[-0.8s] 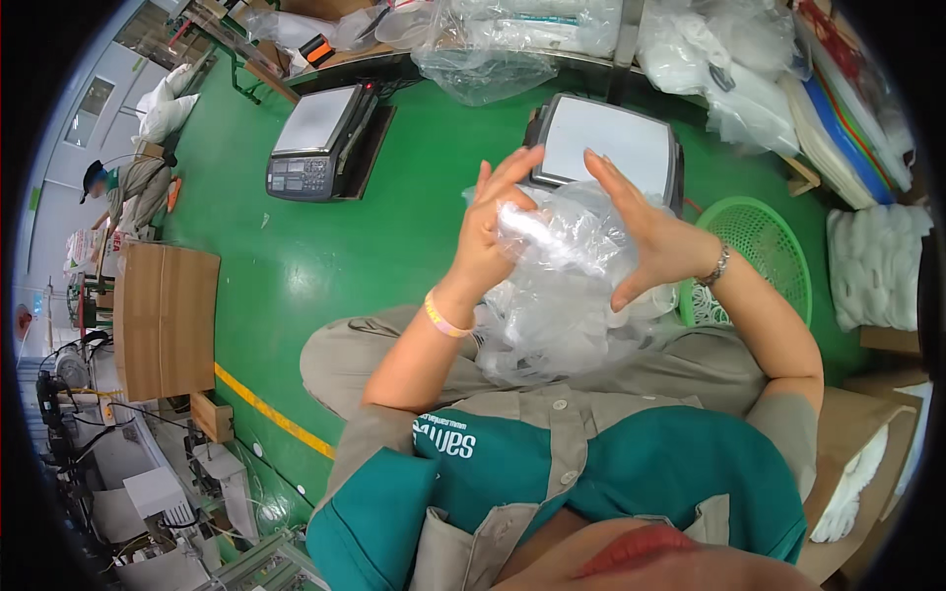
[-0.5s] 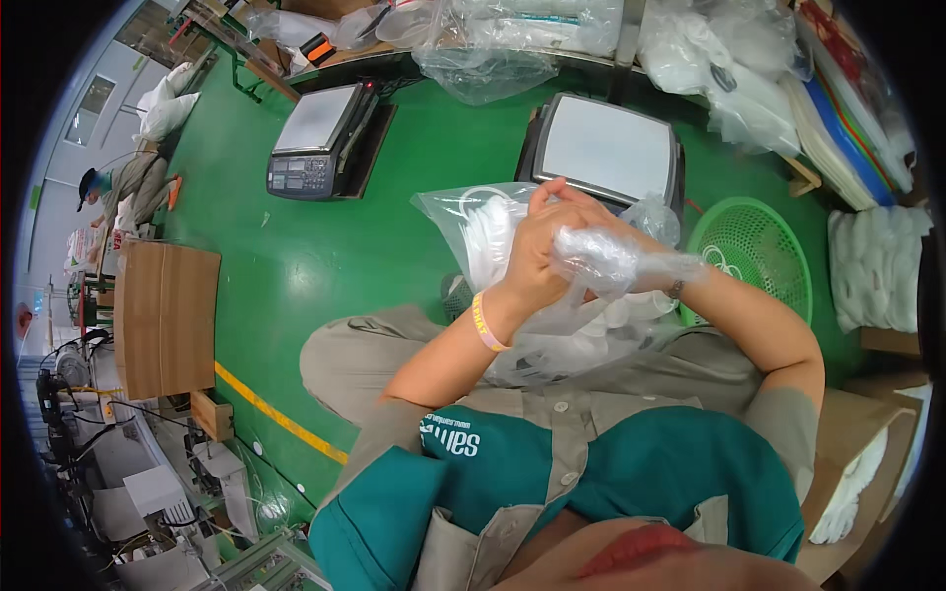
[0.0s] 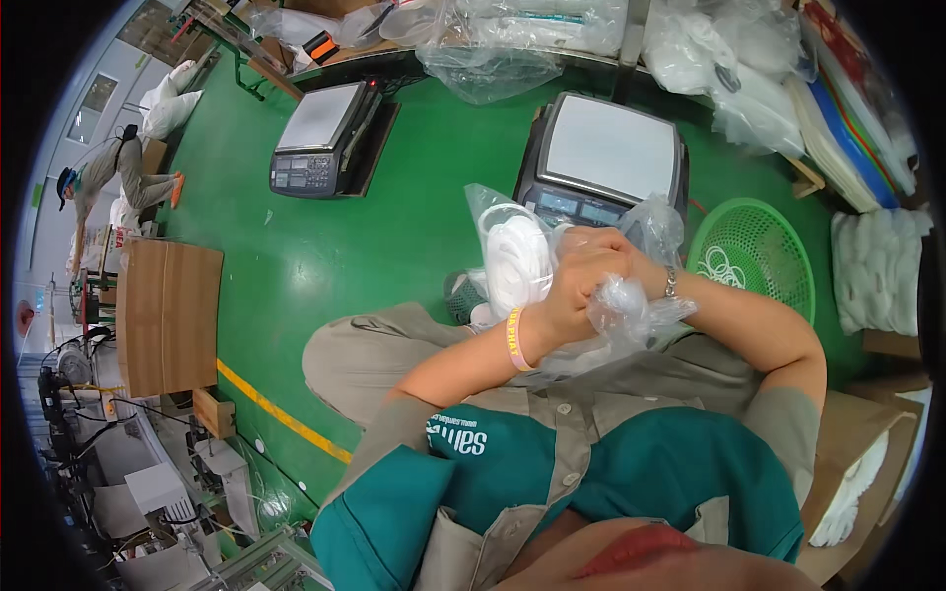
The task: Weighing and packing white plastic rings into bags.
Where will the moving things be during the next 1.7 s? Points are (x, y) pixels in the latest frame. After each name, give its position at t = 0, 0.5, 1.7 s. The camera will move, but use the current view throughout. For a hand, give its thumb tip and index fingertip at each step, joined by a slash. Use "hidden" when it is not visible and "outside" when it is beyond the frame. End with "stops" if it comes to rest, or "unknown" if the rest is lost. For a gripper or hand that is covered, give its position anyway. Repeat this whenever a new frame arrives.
clear plastic bag of white rings: (544, 266) (567, 294) (564, 321)
left hand: (641, 307)/(613, 293) (550, 254)/(554, 247) (537, 319)/(555, 317)
right hand: (576, 291)/(578, 275) (572, 283)/(552, 238) (607, 375)/(576, 320)

